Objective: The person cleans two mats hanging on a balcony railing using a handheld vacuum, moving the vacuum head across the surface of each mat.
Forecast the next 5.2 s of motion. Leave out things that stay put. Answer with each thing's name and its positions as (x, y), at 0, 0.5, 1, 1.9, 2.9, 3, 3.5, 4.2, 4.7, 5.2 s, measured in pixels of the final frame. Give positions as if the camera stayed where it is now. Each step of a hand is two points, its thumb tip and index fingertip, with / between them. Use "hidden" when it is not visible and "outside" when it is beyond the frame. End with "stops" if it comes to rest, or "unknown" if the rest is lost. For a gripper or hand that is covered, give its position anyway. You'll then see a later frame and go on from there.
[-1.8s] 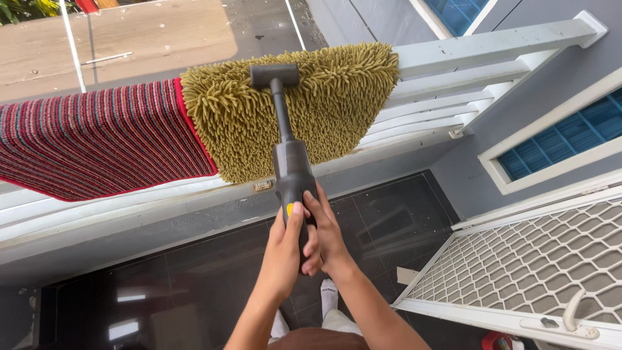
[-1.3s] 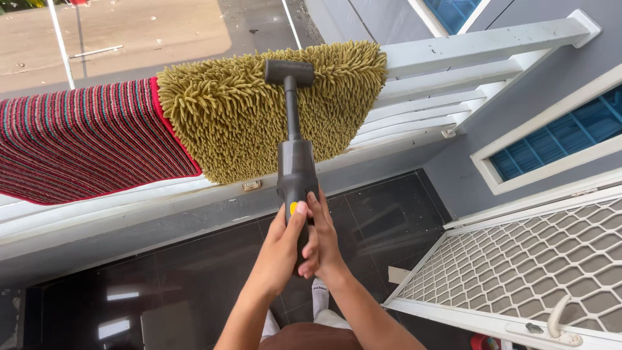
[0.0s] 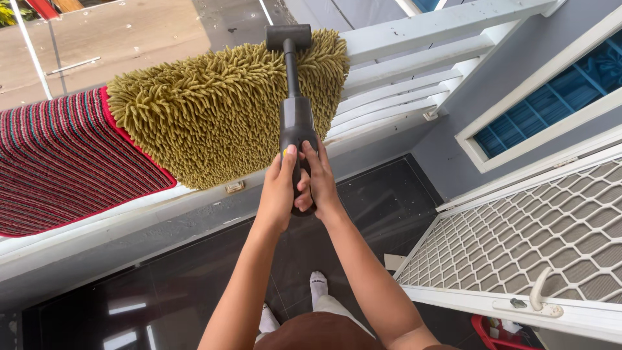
dark gray handheld vacuum: (295, 114) (302, 133) (304, 118) (318, 126) (286, 154) (286, 143) (241, 157) (193, 160) (173, 164) (165, 160)
left hand: (289, 148)/(303, 160) (298, 173)/(311, 184) (306, 144)/(316, 157) (319, 151)/(327, 165) (313, 191)/(317, 191) (306, 185)/(310, 188) (258, 198)/(267, 202) (215, 198)/(229, 204) (198, 203)/(212, 208) (188, 195)/(203, 201)
right hand: (310, 145)/(313, 135) (317, 163)/(314, 150) (320, 142)/(310, 141) (336, 154)/(340, 141) (323, 163)/(320, 143) (315, 158)/(312, 141) (270, 180)/(271, 160) (229, 180)/(232, 162) (212, 183)/(212, 164) (206, 177)/(207, 158)

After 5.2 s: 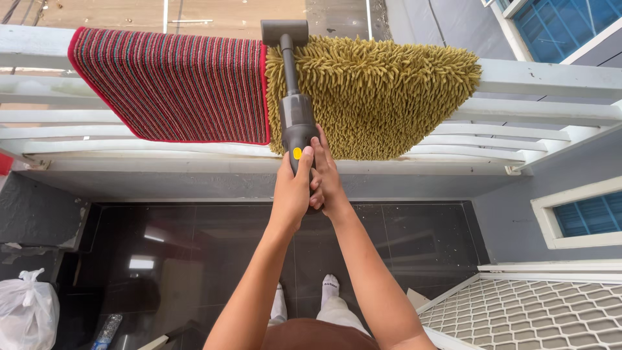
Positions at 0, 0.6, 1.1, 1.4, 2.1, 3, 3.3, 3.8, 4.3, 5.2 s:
dark gray handheld vacuum: (295, 112) (256, 118) (233, 110) (235, 142) (189, 134) (137, 129) (122, 113) (101, 119) (106, 120) (201, 130)
left hand: (310, 148)/(314, 158) (269, 156)/(277, 165) (246, 148)/(255, 156) (250, 189)/(261, 194) (217, 167)/(229, 174) (139, 176)/(156, 182) (125, 155)/(141, 165) (105, 163)/(121, 174) (108, 168)/(129, 176) (203, 177)/(214, 181)
right hand: (317, 140)/(317, 125) (282, 146)/(284, 131) (260, 139)/(263, 126) (261, 160)/(260, 142) (227, 149)/(224, 135) (166, 158)/(180, 140) (151, 144)/(168, 130) (132, 150)/(153, 134) (133, 153)/(156, 137) (221, 163)/(236, 148)

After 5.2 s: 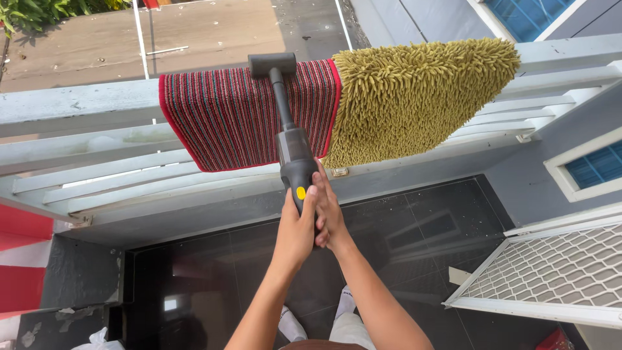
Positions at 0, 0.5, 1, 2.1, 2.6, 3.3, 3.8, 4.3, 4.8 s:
dark gray handheld vacuum: (294, 147) (324, 150) (341, 150) (423, 132) (468, 133) (470, 118) (429, 124) (407, 119) (382, 134)
left hand: (314, 189)/(317, 191) (340, 194)/(340, 194) (360, 196)/(360, 195) (435, 174)/(431, 179) (479, 166)/(472, 175) (476, 148)/(465, 159) (443, 159)/(438, 170) (415, 152)/(412, 163) (394, 176)/(392, 185)
right hand: (318, 174)/(314, 159) (345, 179)/(341, 163) (363, 183)/(358, 165) (435, 169)/(428, 154) (474, 163)/(465, 151) (477, 146)/(469, 137) (440, 151)/(430, 140) (421, 143)/(410, 133) (398, 164)/(390, 152)

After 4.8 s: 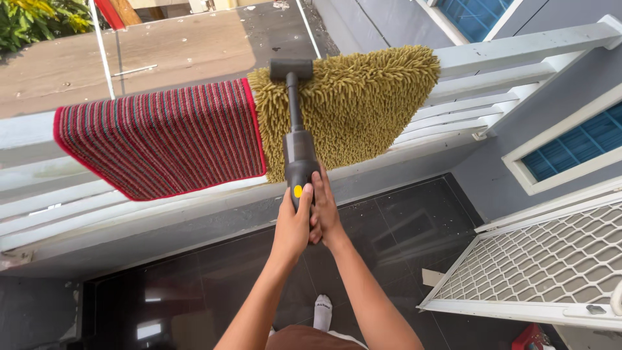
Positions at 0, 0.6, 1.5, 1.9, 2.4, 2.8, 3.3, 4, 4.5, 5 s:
dark gray handheld vacuum: (298, 148) (275, 159) (207, 191) (206, 189) (225, 185) (234, 173) (242, 177) (240, 176) (224, 166) (231, 180)
left hand: (309, 191)/(311, 200) (283, 201)/(286, 211) (223, 245)/(231, 252) (223, 233)/(231, 240) (243, 234)/(253, 240) (260, 213)/(268, 218) (268, 215)/(276, 222) (251, 218)/(268, 215) (226, 215)/(246, 218) (225, 233)/(244, 237)
right hand: (319, 176)/(317, 164) (294, 188)/(297, 171) (237, 215)/(240, 193) (236, 211)/(240, 191) (254, 211)/(255, 189) (265, 193)/(258, 176) (271, 196)/(262, 180) (268, 208)/(263, 189) (251, 205)/(255, 182) (250, 221)/(258, 196)

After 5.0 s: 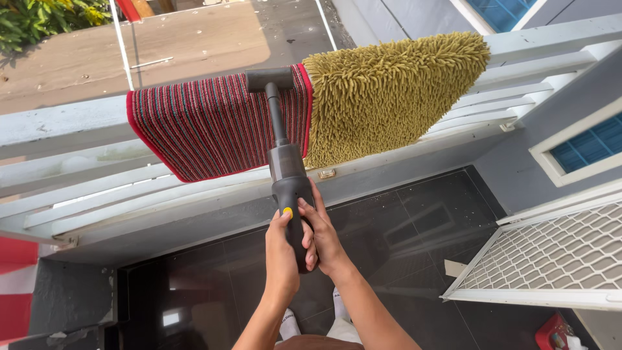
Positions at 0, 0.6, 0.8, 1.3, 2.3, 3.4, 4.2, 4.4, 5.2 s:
dark gray handheld vacuum: (286, 163) (292, 175) (291, 181) (293, 181) (307, 156) (362, 124) (328, 156) (319, 151) (191, 190)
left hand: (283, 212)/(300, 217) (292, 224)/(307, 228) (287, 227)/(310, 231) (293, 225)/(312, 229) (297, 195)/(316, 204) (367, 155)/(373, 171) (338, 197)/(348, 210) (327, 192)/(338, 206) (185, 242)/(212, 248)
right hand: (304, 203)/(306, 180) (310, 211)/(313, 188) (310, 213)/(310, 192) (311, 216)/(313, 193) (318, 191)/(326, 172) (375, 154)/(372, 142) (344, 190)/(339, 169) (336, 184)/(332, 165) (212, 227)/(218, 196)

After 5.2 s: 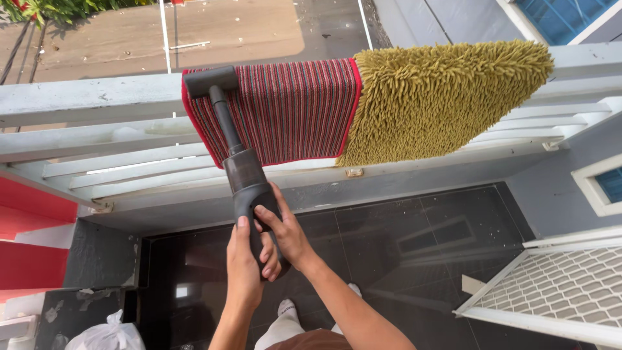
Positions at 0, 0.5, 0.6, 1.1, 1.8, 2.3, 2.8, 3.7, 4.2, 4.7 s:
dark gray handheld vacuum: (245, 170) (294, 171) (267, 171) (277, 164) (251, 170) (320, 158) (295, 157) (348, 152) (319, 171) (289, 173)
left hand: (237, 220)/(259, 229) (281, 216)/(292, 232) (255, 220)/(271, 235) (267, 208)/(280, 226) (251, 216)/(268, 228) (305, 194)/(315, 215) (305, 201)/(322, 209) (344, 188)/(356, 204) (313, 210)/(327, 226) (274, 218)/(294, 232)
right hand: (260, 208)/(266, 179) (300, 207)/(312, 183) (278, 213)/(288, 186) (288, 204)/(298, 182) (269, 205)/(275, 179) (325, 194)/(331, 174) (319, 189)/(312, 167) (362, 184)/(358, 165) (332, 203)/(327, 187) (299, 210)/(298, 188)

